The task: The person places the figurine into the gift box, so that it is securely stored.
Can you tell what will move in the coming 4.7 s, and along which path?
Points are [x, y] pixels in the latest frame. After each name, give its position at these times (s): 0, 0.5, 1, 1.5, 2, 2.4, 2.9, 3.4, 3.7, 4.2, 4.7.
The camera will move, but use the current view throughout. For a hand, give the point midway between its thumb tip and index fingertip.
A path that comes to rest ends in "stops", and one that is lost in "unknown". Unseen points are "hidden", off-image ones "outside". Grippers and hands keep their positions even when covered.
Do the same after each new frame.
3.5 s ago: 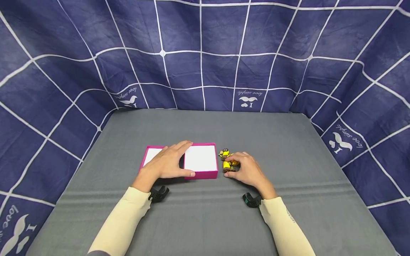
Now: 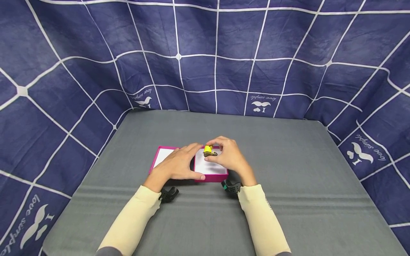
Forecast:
yellow minion figurine with dark base and ball: [209, 151] [206, 154] [204, 157] [203, 159] stops
right hand: [203, 153] [200, 156] [198, 159] [197, 162] [198, 164] [197, 165] [196, 166] [195, 164] [195, 163] [196, 162] [198, 160]

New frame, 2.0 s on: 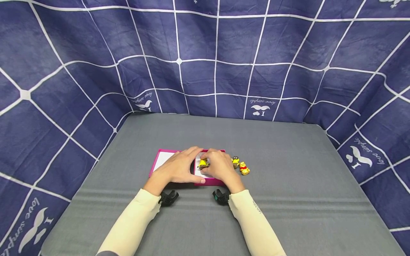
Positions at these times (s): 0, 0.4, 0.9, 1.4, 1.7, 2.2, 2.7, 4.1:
right hand: [198, 167] [197, 168] [196, 169] [195, 167] [195, 166] [196, 165] [198, 163] [214, 158]

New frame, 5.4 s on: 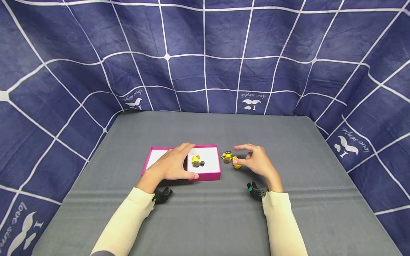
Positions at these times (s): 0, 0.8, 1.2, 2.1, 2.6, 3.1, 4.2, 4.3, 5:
Winnie the Pooh figurine with red shirt: [236, 163] [236, 163] [236, 163] [237, 162] [238, 162] [238, 162] [240, 158] [241, 157] [241, 154]
right hand: [233, 157] [235, 163] [234, 165] [232, 165] [233, 165] [234, 165] [237, 160] [237, 159] [238, 156]

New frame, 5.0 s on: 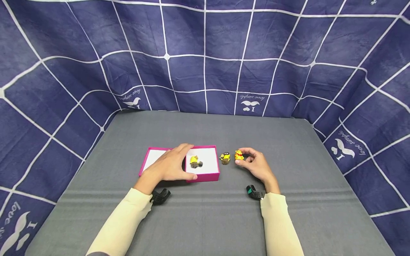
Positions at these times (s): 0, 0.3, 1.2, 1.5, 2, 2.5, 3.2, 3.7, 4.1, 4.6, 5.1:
Winnie the Pooh figurine with red shirt: [239, 155] [238, 153] [232, 148] [229, 145] [226, 143] [220, 143] [214, 146] [210, 150] [210, 152] [208, 154] [206, 156]
right hand: [236, 157] [235, 155] [230, 149] [226, 147] [222, 145] [217, 145] [211, 148] [207, 152] [207, 154] [204, 157] [203, 158]

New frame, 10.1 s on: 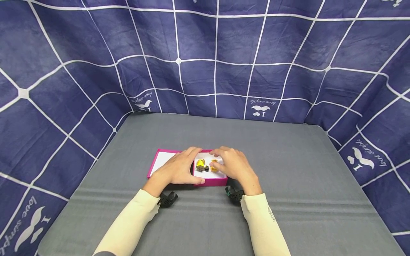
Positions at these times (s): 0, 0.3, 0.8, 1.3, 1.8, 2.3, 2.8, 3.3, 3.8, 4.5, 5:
right hand: [209, 160] [211, 156] [213, 153] [217, 149] [229, 146] [235, 148] [236, 151] [235, 156] [233, 160] [233, 162] [232, 163]

